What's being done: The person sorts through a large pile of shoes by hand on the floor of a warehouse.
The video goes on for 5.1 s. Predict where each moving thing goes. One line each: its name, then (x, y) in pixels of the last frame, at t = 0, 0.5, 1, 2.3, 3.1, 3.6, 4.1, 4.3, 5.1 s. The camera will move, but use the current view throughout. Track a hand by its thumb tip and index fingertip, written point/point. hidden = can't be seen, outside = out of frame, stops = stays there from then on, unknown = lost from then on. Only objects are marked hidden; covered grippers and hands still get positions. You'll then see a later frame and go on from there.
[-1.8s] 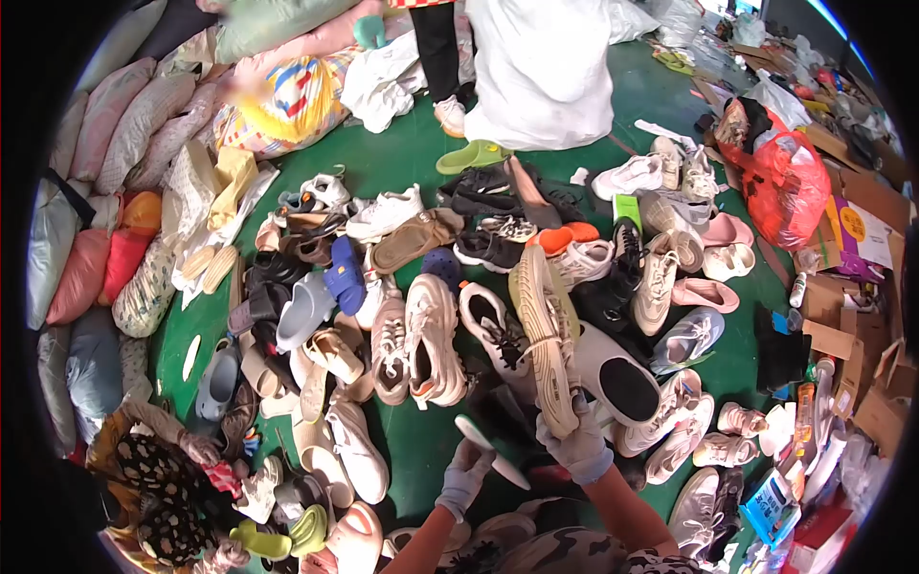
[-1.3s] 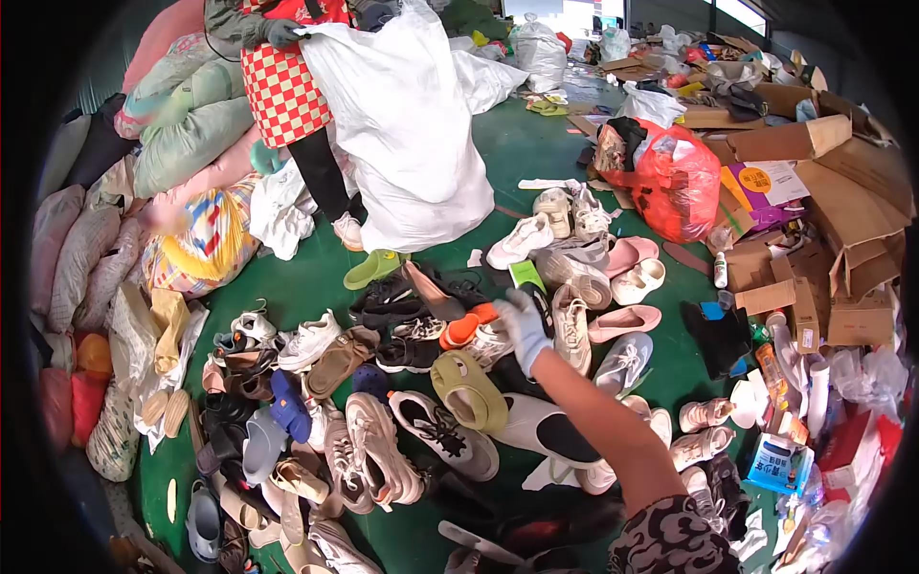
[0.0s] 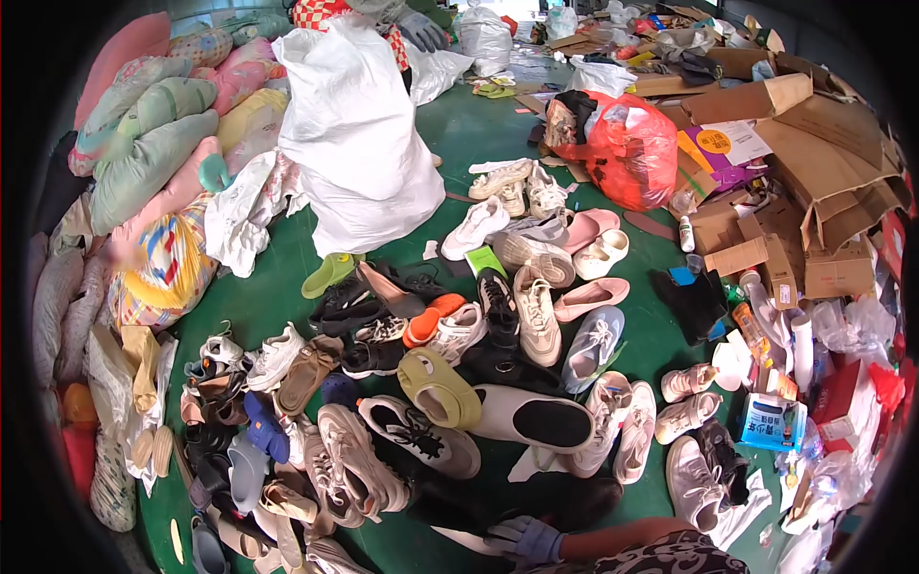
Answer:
white insole: hidden hidden (467, 540) (491, 531) hidden hidden hidden hidden hidden
white sneaker with black laces and orange heel: hidden hidden hidden outside (526, 525) (490, 565) (501, 553) stops

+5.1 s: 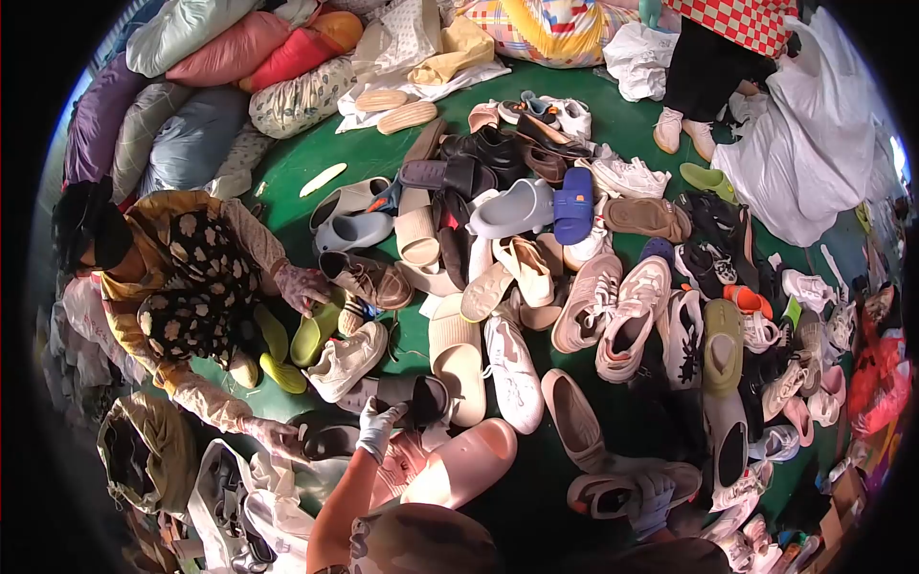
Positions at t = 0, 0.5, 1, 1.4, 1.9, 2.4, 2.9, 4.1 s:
dark grey strap slide: (399, 397) (405, 366) (410, 369) (411, 359) stops
cream strapped flat shoe: (526, 270) (526, 270) (526, 270) (520, 262) (523, 266) (509, 268) (543, 271) (788, 490)
left hand: (404, 405)/(392, 397) (385, 372)/(389, 367) (449, 347)/(435, 325) (560, 306)/(550, 273) (549, 300)/(522, 273) (527, 291)/(514, 268) (554, 299)/(557, 279) (628, 497)/(665, 484)
right hand: (634, 492)/(638, 477) (632, 490)/(640, 473) (631, 489)/(642, 472) (628, 482)/(640, 465) (628, 484)/(641, 468) (626, 489)/(638, 467) (626, 488)/(637, 470) (764, 501)/(764, 496)

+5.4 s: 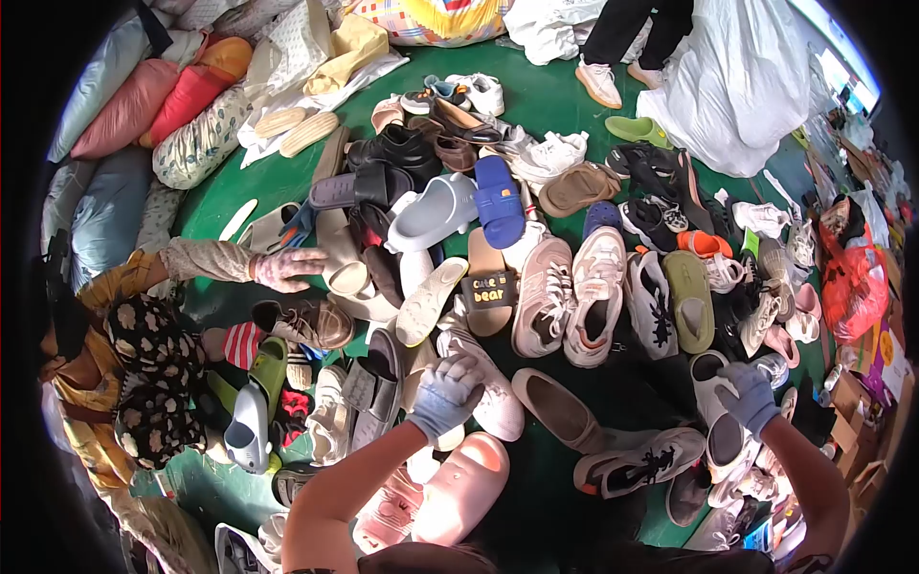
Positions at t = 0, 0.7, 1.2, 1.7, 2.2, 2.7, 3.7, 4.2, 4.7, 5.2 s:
dark grey strap slide: (376, 390) (376, 390) (376, 390) (376, 390) (376, 390) (376, 390) (356, 218) (361, 222) (390, 273) (492, 336)
dark grey strap slide: (359, 187) (359, 187) (359, 187) (359, 187) (359, 187) (359, 187) (354, 187) (361, 191) (381, 226) (572, 289)
tan slide with black 'cute bear' strap: (488, 284) (484, 286) (493, 295) (478, 289) (464, 296) (521, 335) (506, 350) stops
chunky off-white sneaker: (596, 296) (614, 347) (608, 358) stops
left hand: (483, 393)/(486, 370) (492, 349)/(482, 342) (492, 319)/(482, 296) (470, 317)/(457, 304) (462, 323)/(451, 316) (376, 369)/(360, 362) (360, 209)/(334, 184) (383, 185)/(375, 185) (402, 281)/(398, 261) (546, 378)/(556, 354)
right hand: (716, 403)/(720, 379) (604, 406)/(609, 391) (537, 463)/(539, 432) (532, 462)/(538, 425) (528, 429)/(533, 392) (543, 371)/(543, 359) (542, 392)/(556, 364) (541, 395)/(555, 365) (544, 392)/(555, 360) (608, 370)/(639, 332)

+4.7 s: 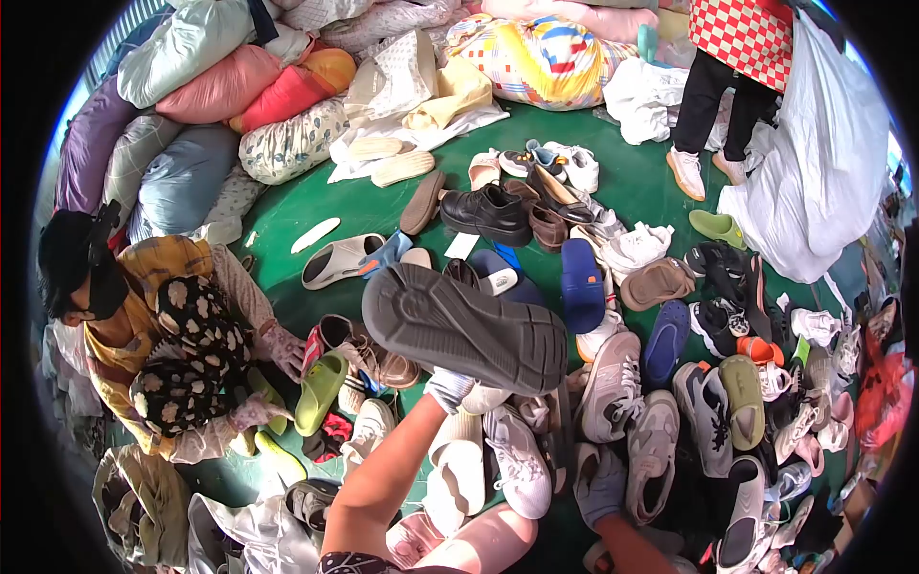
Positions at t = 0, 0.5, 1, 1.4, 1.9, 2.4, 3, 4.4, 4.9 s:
dark grey strap slide: (464, 330) (553, 416) (569, 421) (565, 430) (838, 297) hidden hidden hidden hidden
dark grey strap slide: (467, 284) (639, 393) (621, 418) (614, 518) (886, 352) hidden hidden hidden hidden
left hand: (479, 345)/(479, 325) (602, 467)/(617, 448) (626, 486)/(654, 429) (620, 486)/(639, 446) (557, 410)/(550, 393) (553, 413)/(547, 402) (552, 412)/(547, 402) (531, 420)/(524, 414) (526, 422)/(520, 409)
right hand: (585, 474)/(604, 446) (657, 467)/(691, 436) (651, 493)/(663, 455) (595, 543)/(621, 483) (871, 448)/(872, 404) unknown

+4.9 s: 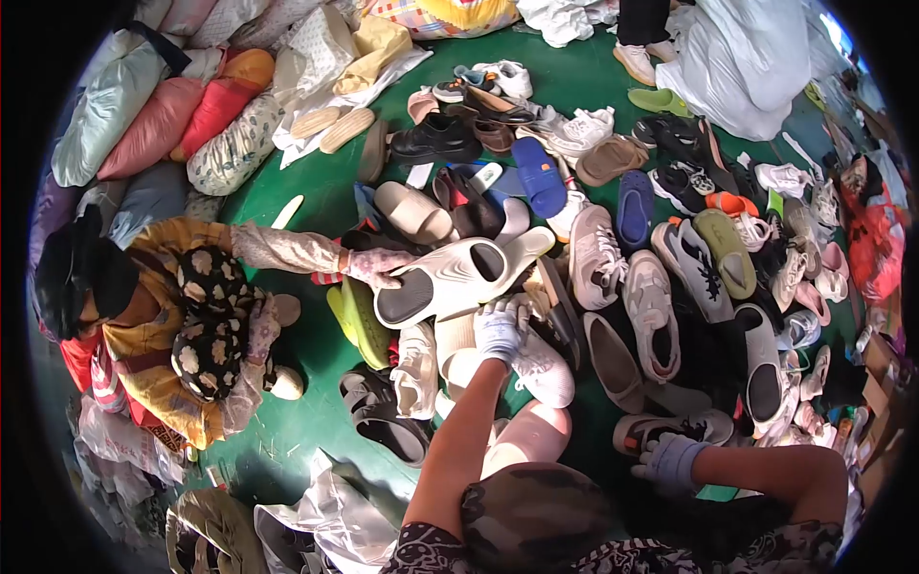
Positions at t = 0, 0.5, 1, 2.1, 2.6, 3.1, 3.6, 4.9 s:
white low-top sneaker: hidden hidden hidden (782, 488) (777, 388) (733, 250) (649, 122) (589, 27)
white low-top sneaker: (507, 79) (507, 79) (507, 79) (507, 79) (507, 79) (507, 79) (507, 79) (548, 45)
left hand: (522, 309)/(514, 300) (495, 408)/(492, 396) (507, 416)/(506, 406) (598, 460)/(607, 453) (576, 444)/(589, 437) (499, 268)/(488, 246) (490, 234)/(475, 217) (497, 240)/(480, 221)
right hand: (659, 484)/(645, 471) (681, 487)/(675, 470) (704, 468)/(692, 453) (713, 466)/(732, 443) (735, 488)/(747, 482) (780, 443)/(787, 435) (653, 126)/(649, 121) (586, 51)/(596, 46)

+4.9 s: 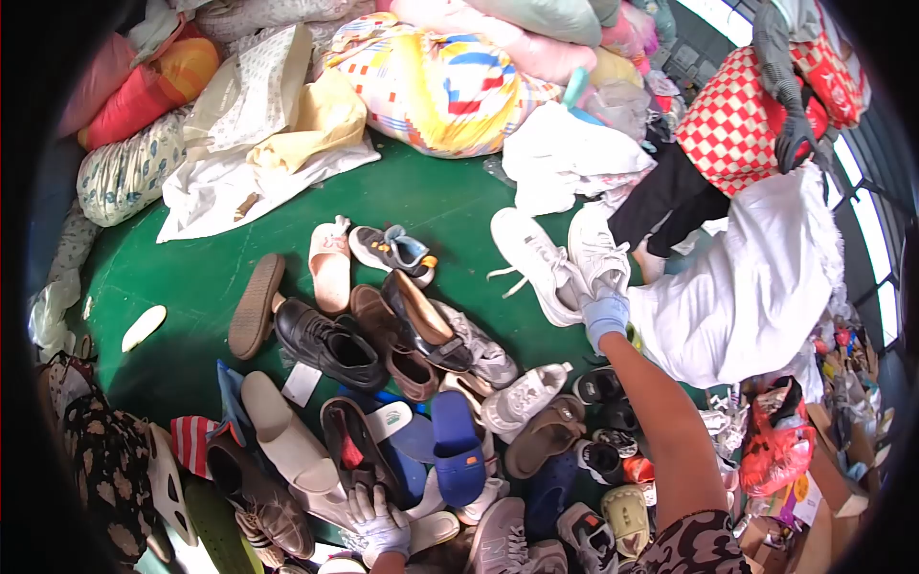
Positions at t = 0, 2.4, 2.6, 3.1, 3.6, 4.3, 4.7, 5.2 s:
white low-top sneaker: (599, 255) (856, 246) (856, 246) (856, 246) hidden hidden hidden hidden
white low-top sneaker: (537, 265) (841, 243) (841, 243) hidden hidden hidden hidden hidden
left hand: (394, 512)/(377, 489) (404, 511)/(383, 488) (408, 511)/(389, 488) (389, 499)/(377, 479) (370, 471)/(360, 455) outside outside outside
right hand: (581, 294)/(593, 285) (740, 391)/(777, 363) (753, 376)/(786, 347) outside outside outside outside outside

